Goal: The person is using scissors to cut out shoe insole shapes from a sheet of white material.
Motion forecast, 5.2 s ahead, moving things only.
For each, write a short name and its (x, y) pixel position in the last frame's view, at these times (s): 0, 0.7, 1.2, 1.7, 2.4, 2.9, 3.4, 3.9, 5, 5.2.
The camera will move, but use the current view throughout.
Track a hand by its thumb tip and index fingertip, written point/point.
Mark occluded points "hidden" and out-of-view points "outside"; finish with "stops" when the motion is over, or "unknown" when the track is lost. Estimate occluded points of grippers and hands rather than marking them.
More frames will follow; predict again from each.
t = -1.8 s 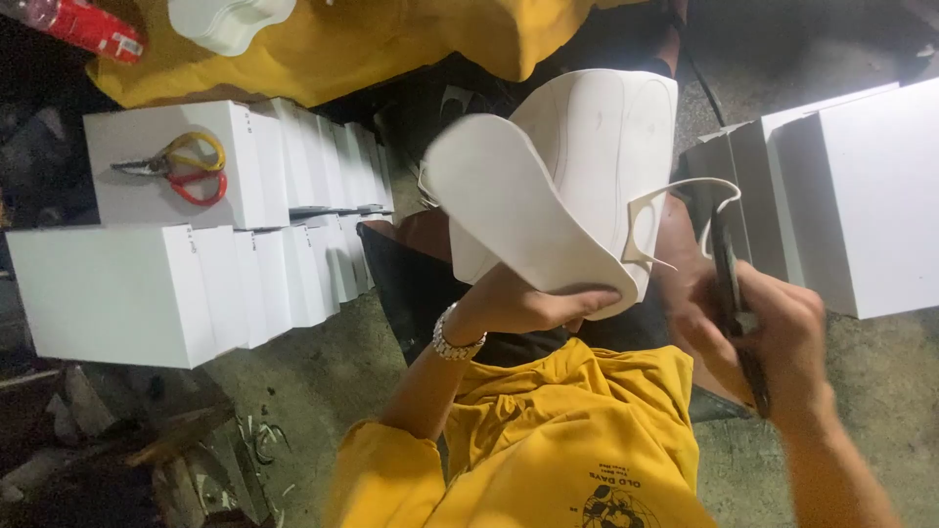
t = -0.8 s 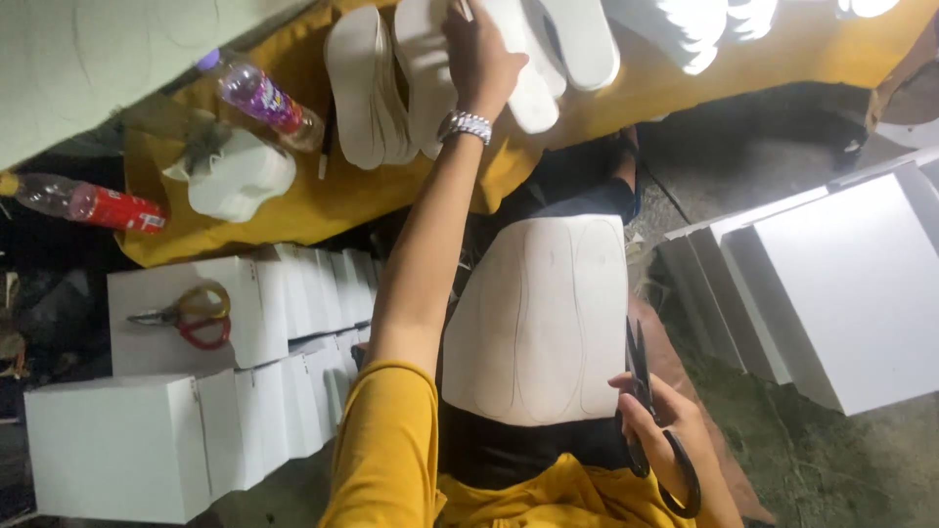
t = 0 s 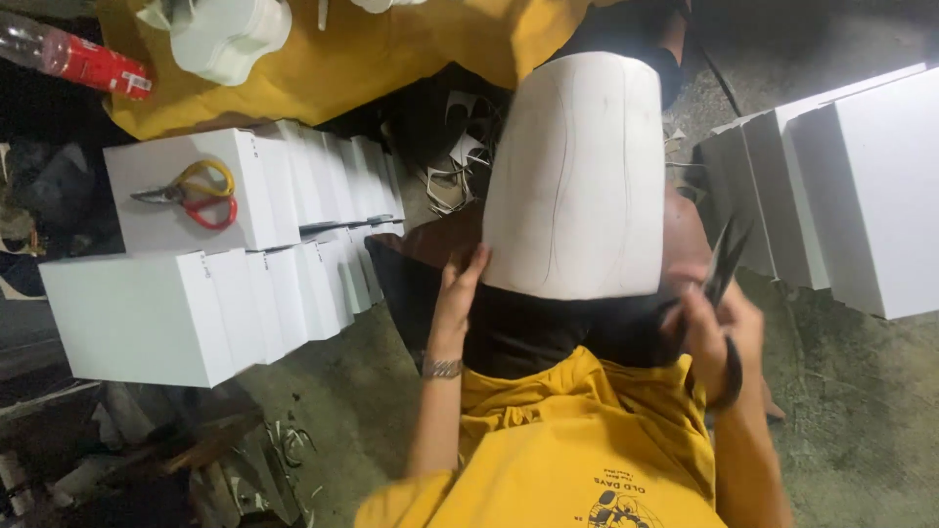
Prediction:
large black scissors: (713, 301) (732, 220) (743, 289) (632, 353) (623, 323) (636, 314) (627, 314) (630, 310) (641, 297) (641, 297)
large white sheet with traced outlines: (575, 179) (600, 188) (585, 169) (545, 187) (559, 193) (576, 195) (567, 196) (576, 199) (586, 197) (585, 198)
left hand: (484, 248)/(473, 238) (605, 297)/(607, 313) (558, 284)/(568, 257) (564, 262)/(560, 239) (599, 289)/(579, 264) (607, 295)/(587, 268) (603, 291)/(583, 263) (609, 295)/(579, 272) (612, 293)/(585, 269) (605, 285)/(575, 263)
right hand: (687, 287)/(672, 275) (693, 225)/(697, 218) (765, 290)/(709, 265) (605, 355)/(601, 350) (599, 329)/(610, 346) (607, 317)/(618, 334) (598, 324)/(610, 339) (605, 308)/(616, 336) (612, 292)/(625, 316) (616, 287)/(626, 319)

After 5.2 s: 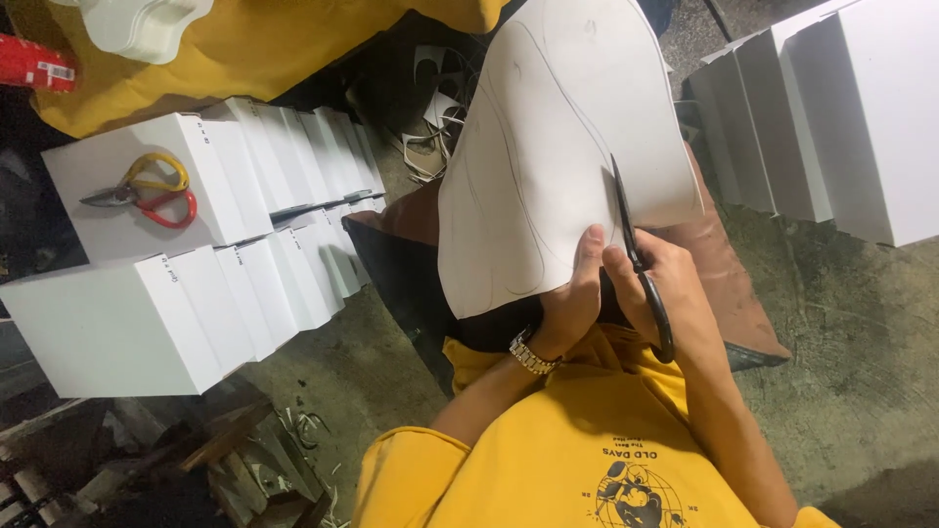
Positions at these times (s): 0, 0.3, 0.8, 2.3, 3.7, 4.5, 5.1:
large black scissors: (635, 255) (635, 254) (636, 247) (648, 221) (653, 221) (655, 212) (650, 214)
large white sheet with traced outlines: (565, 153) (563, 151) (565, 148) (575, 162) (593, 151) stops
left hand: (596, 245)/(562, 225) (601, 251)/(576, 232) (599, 255)/(580, 236) (622, 253)/(601, 232) (618, 58)/(580, 16) (589, 36)/(580, 21) (592, 42)/(570, 63)
right hand: (607, 248)/(621, 280) (604, 245)/(622, 281) (603, 243)/(625, 270) (617, 216)/(636, 242) (618, 229)/(658, 246) (610, 227)/(661, 234) (609, 229)/(662, 244)

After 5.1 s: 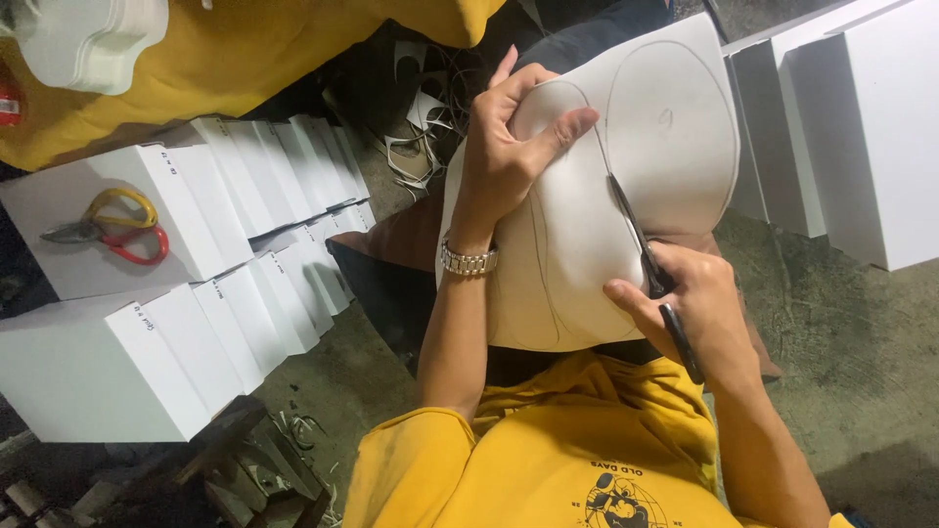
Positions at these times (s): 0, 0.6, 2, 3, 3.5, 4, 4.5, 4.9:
large black scissors: (650, 265) (648, 275) (641, 278) (643, 250) (636, 242) (779, 262) (714, 125) (667, 73)
large white sheet with traced outlines: (590, 191) (583, 201) (573, 229) (552, 257) (531, 261) (531, 261) (555, 269) (569, 238)
left hand: (593, 110)/(567, 124) (597, 130)/(573, 141) (584, 173)/(556, 198) (602, 188)/(602, 160) (669, 70)/(680, 65) (704, 149)/(728, 77) (633, 134)/(621, 63) (615, 111)/(611, 74)
right hand: (608, 281)/(663, 295) (611, 288)/(655, 307) (590, 285)/(639, 296) (583, 252)/(638, 255) (587, 249)/(657, 270) (748, 250)/(744, 259) (699, 112)/(709, 129) (659, 55)/(670, 69)

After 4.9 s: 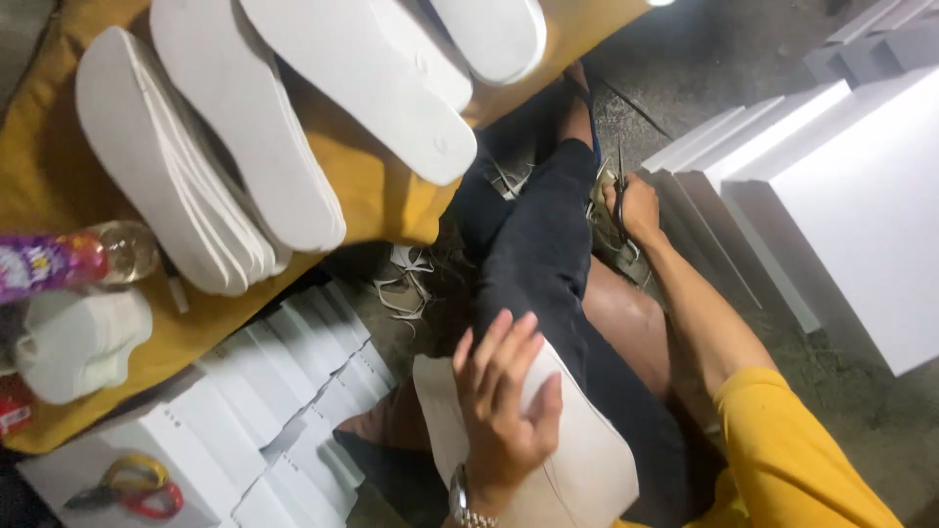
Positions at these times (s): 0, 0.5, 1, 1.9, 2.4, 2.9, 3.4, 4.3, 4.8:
large black scissors: (619, 198) (599, 197) (680, 265) outside outside outside outside outside outside
large white sheet with traced outlines: (550, 447) (508, 405) (541, 477) outside stops
white strip with one insole outline: (605, 198) (616, 214) (634, 238) (524, 373) (445, 370) (450, 370) (395, 381) (472, 412) (475, 403)
left hand: (554, 372)/(542, 339) (568, 374)/(561, 344) (575, 391)/(559, 361) outside outside outside outside outside outside
right hand: (607, 186)/(621, 193) (597, 189)/(604, 194) (657, 268)/(676, 283) outside outside outside outside outside outside

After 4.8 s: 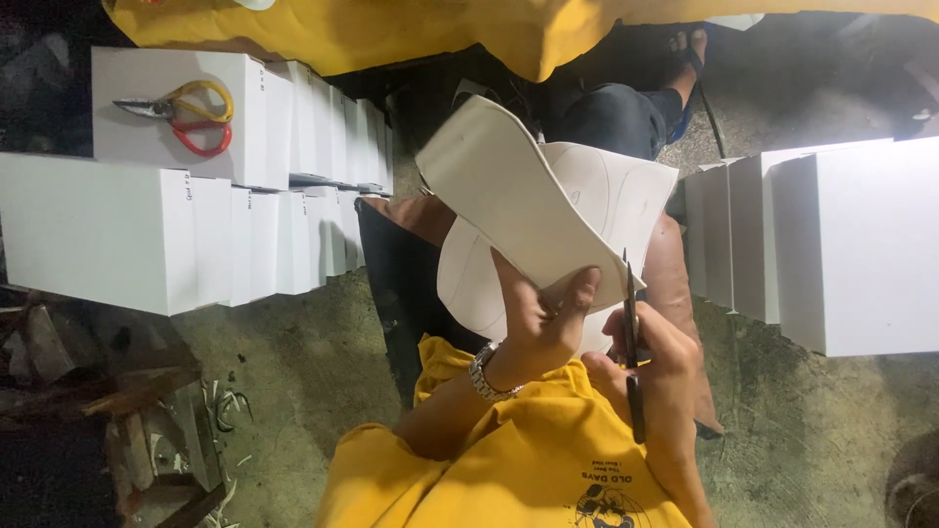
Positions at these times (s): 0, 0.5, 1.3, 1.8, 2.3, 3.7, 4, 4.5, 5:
large black scissors: (631, 337) (636, 340) (637, 352) (643, 352) (630, 352) (637, 359) (608, 382) (704, 308) (685, 298)
white strip with one insole outline: (525, 205) (539, 202) (558, 202) (562, 202) (578, 227) (529, 196) (532, 195) (665, 204) (650, 219)
left hand: (603, 273)/(546, 230) (605, 294)/(547, 225) (608, 302)/(555, 218) (613, 316)/(564, 225) (578, 269)/(555, 211) (550, 212)/(537, 187) (555, 216)/(539, 193) (615, 284)/(635, 236) (627, 306)/(638, 311)
right hand: (587, 355)/(613, 342) (588, 356)/(623, 360) (596, 376)/(626, 360) (599, 373)/(624, 348) (577, 372)/(626, 367) (597, 365)/(616, 346) (559, 432)/(578, 361) (697, 326)/(688, 290) (656, 320)/(668, 288)

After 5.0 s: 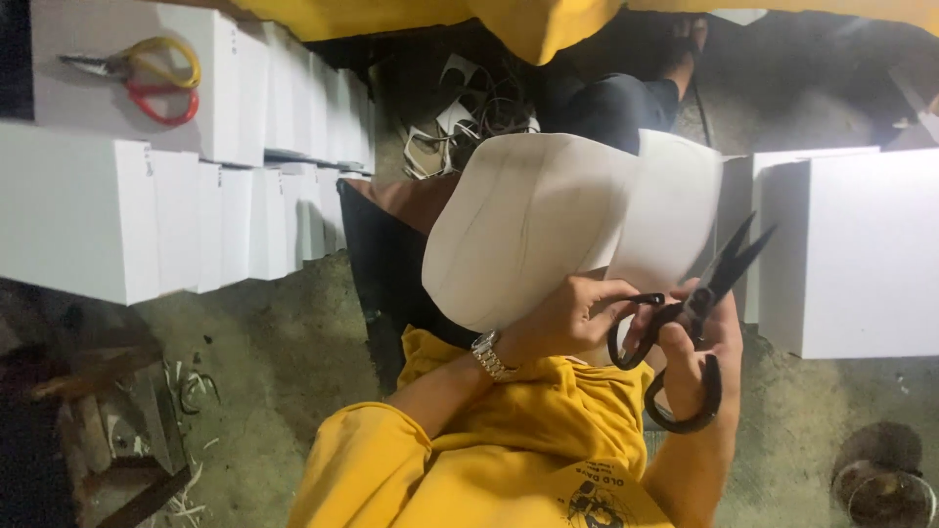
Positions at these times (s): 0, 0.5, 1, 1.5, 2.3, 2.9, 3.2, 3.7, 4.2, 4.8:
large black scissors: (697, 305) (663, 314) (637, 380) (617, 381) (614, 368) (620, 365) (620, 365) (625, 362) (617, 357) (616, 359)
white strip with one insole outline: (663, 220) (649, 202) (533, 180) (546, 190) (553, 193) (562, 194) (566, 195) (566, 193) (574, 227) (555, 211)
left hand: (633, 309)/(645, 315) (625, 314)/(640, 291) (583, 278)/(582, 246) (585, 289)/(587, 257) (591, 303)/(587, 253) (601, 314)/(594, 255) (598, 313)/(595, 252) (600, 320)/(600, 258) (571, 244)/(547, 198) (580, 248)/(571, 226)
right hand: (667, 328)/(677, 292) (634, 345)/(654, 287) (605, 395)/(612, 382) (586, 396)/(595, 379) (578, 377)/(607, 367) (591, 383)/(604, 361) (587, 387)/(615, 372) (586, 377)/(625, 376) (580, 377)/(614, 365) (584, 374)/(604, 339)

